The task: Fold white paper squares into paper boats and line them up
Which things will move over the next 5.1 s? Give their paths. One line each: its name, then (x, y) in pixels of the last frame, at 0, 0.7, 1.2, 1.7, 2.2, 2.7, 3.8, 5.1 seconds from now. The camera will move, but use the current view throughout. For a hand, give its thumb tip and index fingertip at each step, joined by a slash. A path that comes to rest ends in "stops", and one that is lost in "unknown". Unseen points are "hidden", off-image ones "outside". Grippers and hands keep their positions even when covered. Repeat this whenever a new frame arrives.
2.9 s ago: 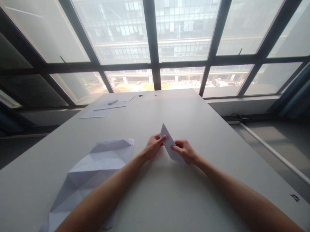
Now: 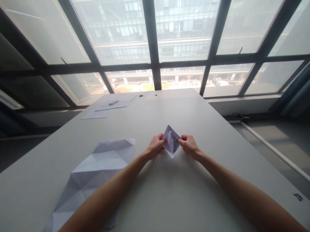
white paper boat: (171, 141) (173, 141) (174, 142) (175, 141) (177, 142) (175, 142) (173, 114) (172, 112)
left hand: (169, 142)/(168, 139) (168, 142)/(168, 138) (168, 145)/(169, 137) (167, 142)/(169, 136) (164, 136)/(165, 134) (165, 137)/(165, 134) (167, 142)/(166, 139) (127, 143)/(129, 136)
right hand: (178, 142)/(181, 143) (180, 142)/(182, 144) (182, 144)/(184, 146) (181, 142)/(184, 147) (184, 133)/(187, 138) (178, 141)/(180, 144) (173, 113)/(174, 113) (152, 150)/(151, 151)

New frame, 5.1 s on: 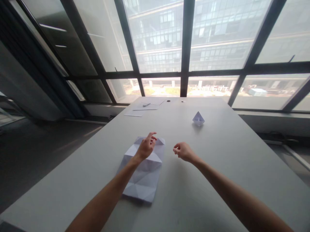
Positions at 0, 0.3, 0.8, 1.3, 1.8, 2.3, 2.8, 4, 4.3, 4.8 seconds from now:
creased white paper sheet: (144, 168) (145, 171) (162, 160) (201, 160) (203, 161) (203, 160) (203, 158) (206, 157) (207, 156) (204, 156)
left hand: (155, 140)/(157, 134) (154, 142)/(153, 137) (152, 142)/(153, 135) (197, 156)/(197, 143) (193, 157)/(195, 146) (195, 159)/(195, 146) (195, 157)/(194, 146) (196, 160)/(197, 148) unknown
right hand: (174, 151)/(174, 152) (165, 153)/(165, 147) (183, 145)/(183, 140) (216, 150)/(215, 142) (197, 148)/(200, 140) (201, 147)/(204, 139) (197, 155)/(197, 145) (210, 150)/(214, 143) (208, 150)/(208, 141) (199, 157)/(198, 147)

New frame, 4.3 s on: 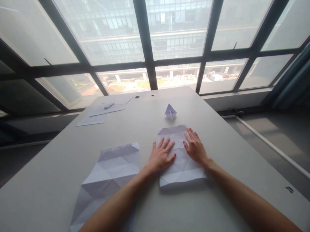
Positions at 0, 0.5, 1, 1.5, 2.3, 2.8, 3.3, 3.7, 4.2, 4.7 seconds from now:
creased white paper sheet: (179, 156) (178, 156) (179, 156) (179, 154) (180, 154) (181, 166) stops
right hand: (185, 141)/(184, 132) (178, 151)/(176, 140) (183, 144)/(185, 135) (184, 145)/(184, 135) (189, 146)/(184, 136) (183, 149)/(177, 144) (186, 143)/(183, 136) stops

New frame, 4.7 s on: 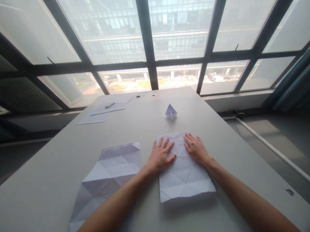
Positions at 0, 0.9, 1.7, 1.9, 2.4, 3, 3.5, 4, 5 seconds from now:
creased white paper sheet: (182, 166) (182, 167) (181, 164) (181, 164) (176, 158) (177, 151) (173, 146) (175, 149) (174, 151)
left hand: (175, 156)/(174, 142) (178, 162)/(176, 143) (177, 162)/(177, 146) (176, 161)/(177, 146) (173, 152)/(173, 150) (167, 144)/(166, 144) (158, 139)/(151, 131) (164, 143)/(166, 139) (176, 155)/(172, 140)
right hand: (186, 144)/(183, 136) (181, 149)/(177, 140) (183, 147)/(177, 142) (182, 147)/(177, 142) (180, 154)/(176, 147) (185, 141)/(188, 141) (189, 138)/(192, 127) (188, 141)/(189, 130) (176, 150)/(175, 140)

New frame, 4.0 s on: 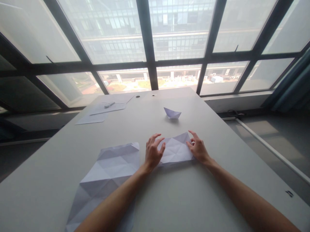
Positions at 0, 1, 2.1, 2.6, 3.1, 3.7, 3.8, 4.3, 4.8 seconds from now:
creased white paper sheet: (175, 150) (173, 151) (179, 152) (179, 153) (173, 153) (179, 153) (180, 153) (183, 153) (179, 154)
left hand: (164, 143)/(166, 140) (176, 156)/(172, 141) stops
right hand: (187, 141)/(188, 131) (176, 151)/(175, 140) (179, 126)/(179, 124) (172, 125)/(173, 125) (175, 149)/(172, 140) (186, 147)/(187, 137) (188, 147)/(188, 137) (195, 144)/(195, 137) (197, 140)/(187, 142)

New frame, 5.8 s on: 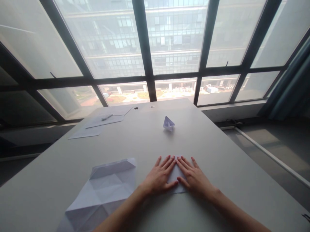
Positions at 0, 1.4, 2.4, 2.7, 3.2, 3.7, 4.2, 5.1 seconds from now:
left hand: (179, 183)/(179, 160) (177, 175)/(174, 157) (179, 181)/(178, 159) (180, 182)/(178, 159) (180, 187)/(181, 162) (179, 179)/(181, 163) (180, 179)/(174, 156) (179, 180)/(178, 156)
right hand: (179, 177)/(176, 160) (185, 176)/(177, 165) (183, 177)/(179, 160) (183, 176)/(180, 159) (183, 177)/(180, 159) (183, 176)/(181, 158) (183, 176)/(182, 157) (184, 175)/(182, 155)

